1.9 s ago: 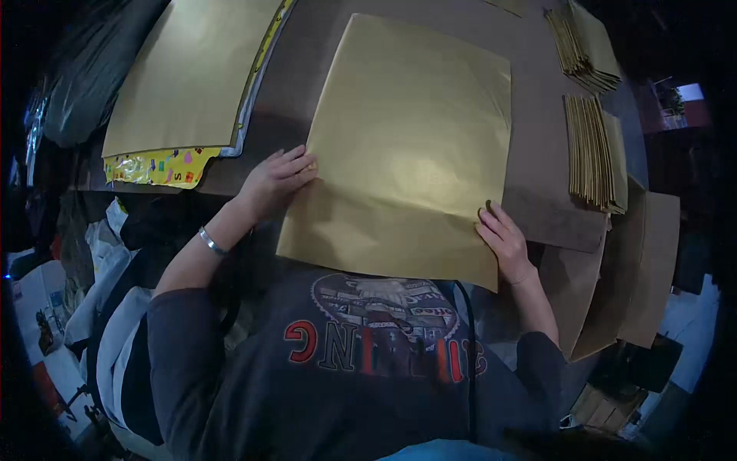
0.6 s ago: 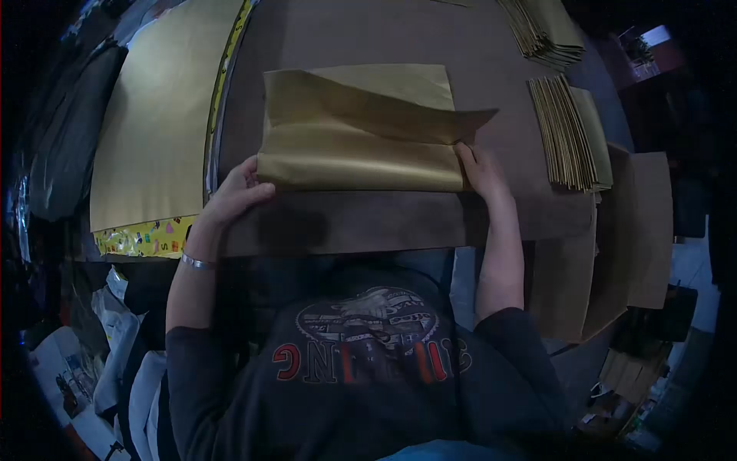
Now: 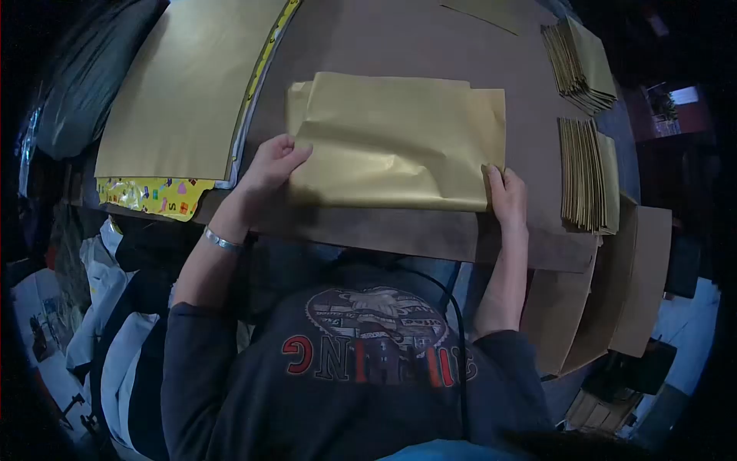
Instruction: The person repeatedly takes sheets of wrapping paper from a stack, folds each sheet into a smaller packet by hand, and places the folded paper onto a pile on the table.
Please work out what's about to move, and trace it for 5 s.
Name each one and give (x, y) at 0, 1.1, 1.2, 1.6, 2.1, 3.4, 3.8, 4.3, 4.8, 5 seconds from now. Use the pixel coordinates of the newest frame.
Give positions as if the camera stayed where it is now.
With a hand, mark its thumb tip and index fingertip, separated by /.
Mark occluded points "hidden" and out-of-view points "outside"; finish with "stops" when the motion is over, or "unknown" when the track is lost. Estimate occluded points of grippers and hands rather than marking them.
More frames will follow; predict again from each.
gold wrapping paper sheet: (394, 144) (384, 145) (384, 146) (386, 144) (384, 142) (384, 144) stops
left hand: (310, 148)/(310, 148) (292, 106)/(287, 82) (292, 105)/(288, 82) (294, 102)/(285, 79) (290, 101)/(289, 79) (299, 97)/(293, 86) (301, 98)/(294, 82) (302, 98)/(293, 81) (376, 135)/(361, 100) (338, 118)/(317, 86)
right hand: (490, 166)/(493, 181) (479, 173)/(482, 173) (479, 173)/(482, 175) (481, 176)/(483, 177) (480, 176)/(482, 177) (483, 178)/(486, 178) (484, 177)/(485, 180) (390, 129)/(402, 100) unknown

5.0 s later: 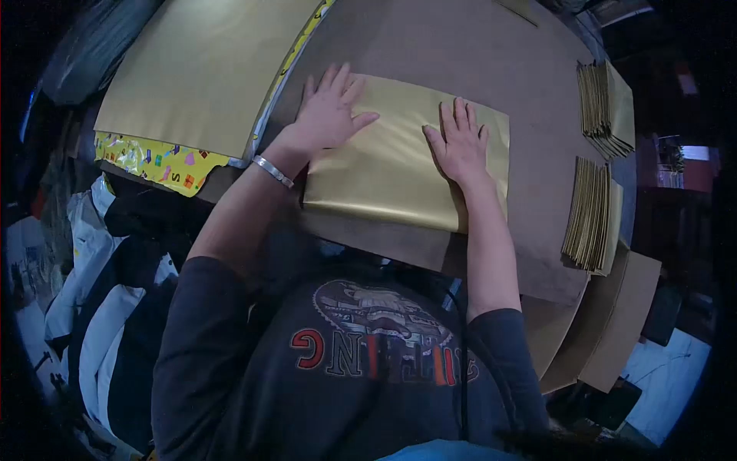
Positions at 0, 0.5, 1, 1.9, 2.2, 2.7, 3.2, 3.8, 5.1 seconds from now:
gold wrapping paper sheet: (409, 150) (404, 150) (406, 152) (407, 153) (408, 154) (405, 151) (408, 150) (409, 152) (424, 161)
left hand: (373, 115)/(358, 76) (333, 135)/(324, 97) (318, 205)/(312, 172) (328, 218)/(337, 178) (326, 211)/(350, 175) (292, 208)/(310, 182) (392, 136)/(387, 102) (377, 173)/(383, 131) (349, 216)/(375, 181)
right hand: (428, 128)/(446, 104) (466, 146)/(485, 125) stops

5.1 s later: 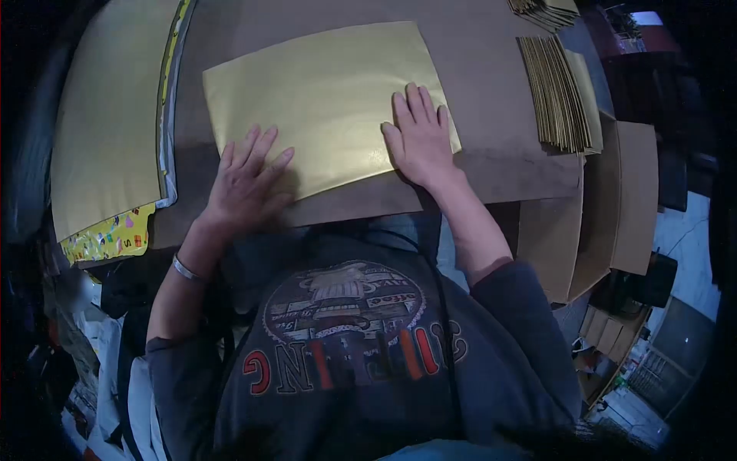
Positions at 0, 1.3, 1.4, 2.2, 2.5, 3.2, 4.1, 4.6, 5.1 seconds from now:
gold wrapping paper sheet: (330, 107) (322, 111) (321, 112) (327, 107) (321, 102) (342, 182) (341, 178) (345, 121) (348, 128)
left hand: (283, 198)/(289, 151) (264, 248)/(257, 209) (252, 243)/(248, 211) (240, 208)/(243, 192) (227, 164)/(190, 123) (262, 248)/(268, 236) (265, 222)/(267, 206) (268, 166)/(250, 127) (270, 172)/(269, 140)
right hand: (388, 126)/(401, 94) (419, 126)/(436, 98) (416, 133)/(431, 101) (316, 179)/(305, 159) (377, 145)/(359, 127) (419, 217)/(402, 201) (418, 201)/(418, 185) (431, 167)/(434, 157) (426, 170)/(430, 156)

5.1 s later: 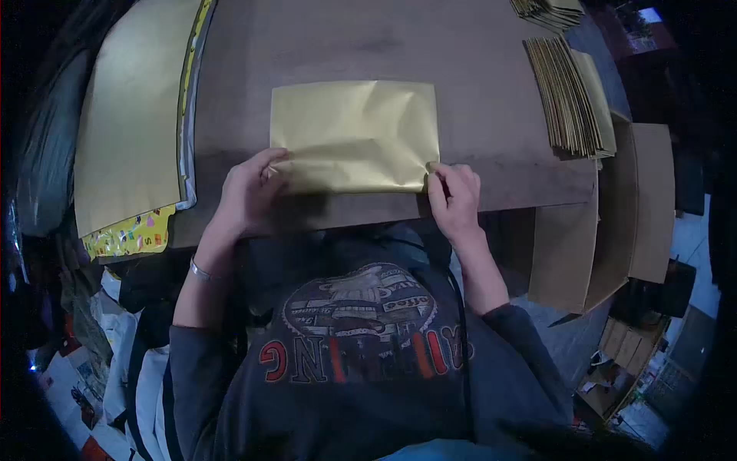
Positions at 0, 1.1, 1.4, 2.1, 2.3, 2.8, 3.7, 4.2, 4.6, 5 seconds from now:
gold wrapping paper sheet: (355, 137) (364, 200) (365, 200) (368, 149) (369, 149) (364, 147) stops
left hand: (283, 179)/(281, 149) (283, 222)/(293, 227) (288, 230)/(289, 222) (291, 182)/(285, 169) (293, 173)/(285, 151) (292, 175)/(291, 164) (292, 168)/(292, 158) (291, 171)/(288, 162) (290, 170)/(288, 163) (361, 159)/(359, 132)
right hand: (431, 177)/(434, 162) (437, 235)/(437, 225) (437, 230)/(435, 225) (444, 198)/(452, 179) (441, 191)/(441, 181) (438, 187)/(438, 180) (427, 162)/(430, 130) (428, 153)/(431, 120) stops

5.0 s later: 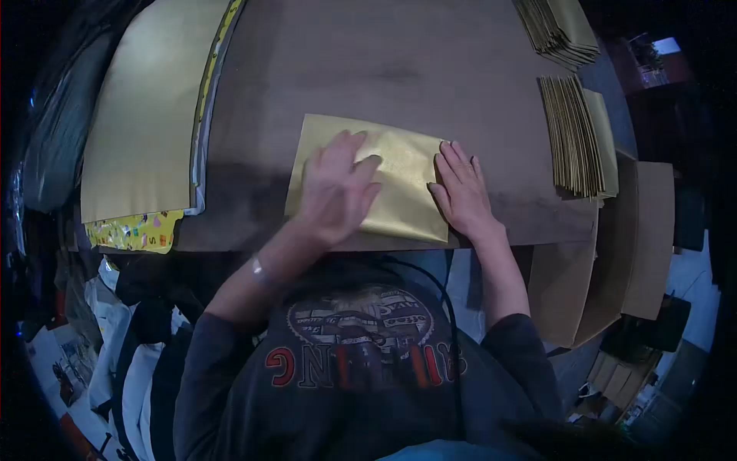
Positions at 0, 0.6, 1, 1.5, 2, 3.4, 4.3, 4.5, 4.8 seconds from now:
left hand: (371, 190)/(372, 163) (374, 170)/(362, 125) (354, 161)/(347, 124) (397, 183)/(391, 145) (349, 206)/(341, 165) (359, 220)/(361, 181) (320, 263)/(323, 224) (295, 256)/(291, 217) (294, 255)/(290, 218)
right hand: (435, 186)/(439, 153) (436, 185)/(440, 155) (348, 195)/(359, 155) (429, 177)/(450, 146) (430, 177)/(451, 146) (421, 204)/(430, 177) (419, 208)/(431, 178) (419, 228)/(432, 189) (409, 245)/(409, 208)

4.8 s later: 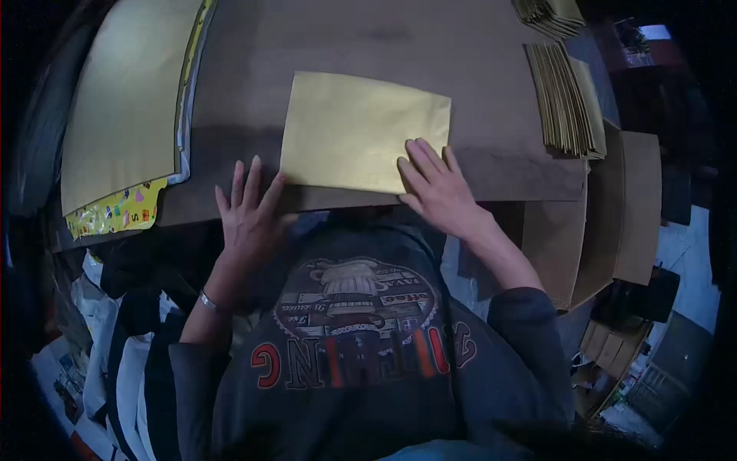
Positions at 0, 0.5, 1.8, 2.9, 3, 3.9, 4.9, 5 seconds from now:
gold wrapping paper sheet: (364, 133) (372, 133) (600, 109) (587, 108) stops
gold wrapping paper sheet: (124, 98) (124, 98) (124, 98) (124, 98) (124, 98) (79, 150) (82, 148) (77, 153)
left hand: (286, 217)/(282, 176) (286, 201)/(278, 169) (282, 197)/(275, 167) (162, 168)/(148, 155) (166, 171)/(149, 154) (165, 163)/(153, 155) (143, 153)/(137, 151) (150, 170)/(133, 152)
right hand: (407, 200)/(405, 160) (434, 203)/(415, 173) (591, 133)/(591, 135) (404, 92)/(404, 75) (354, 107)/(353, 87) (196, 147)/(170, 135) (186, 120)/(161, 118) (176, 124)/(149, 122)

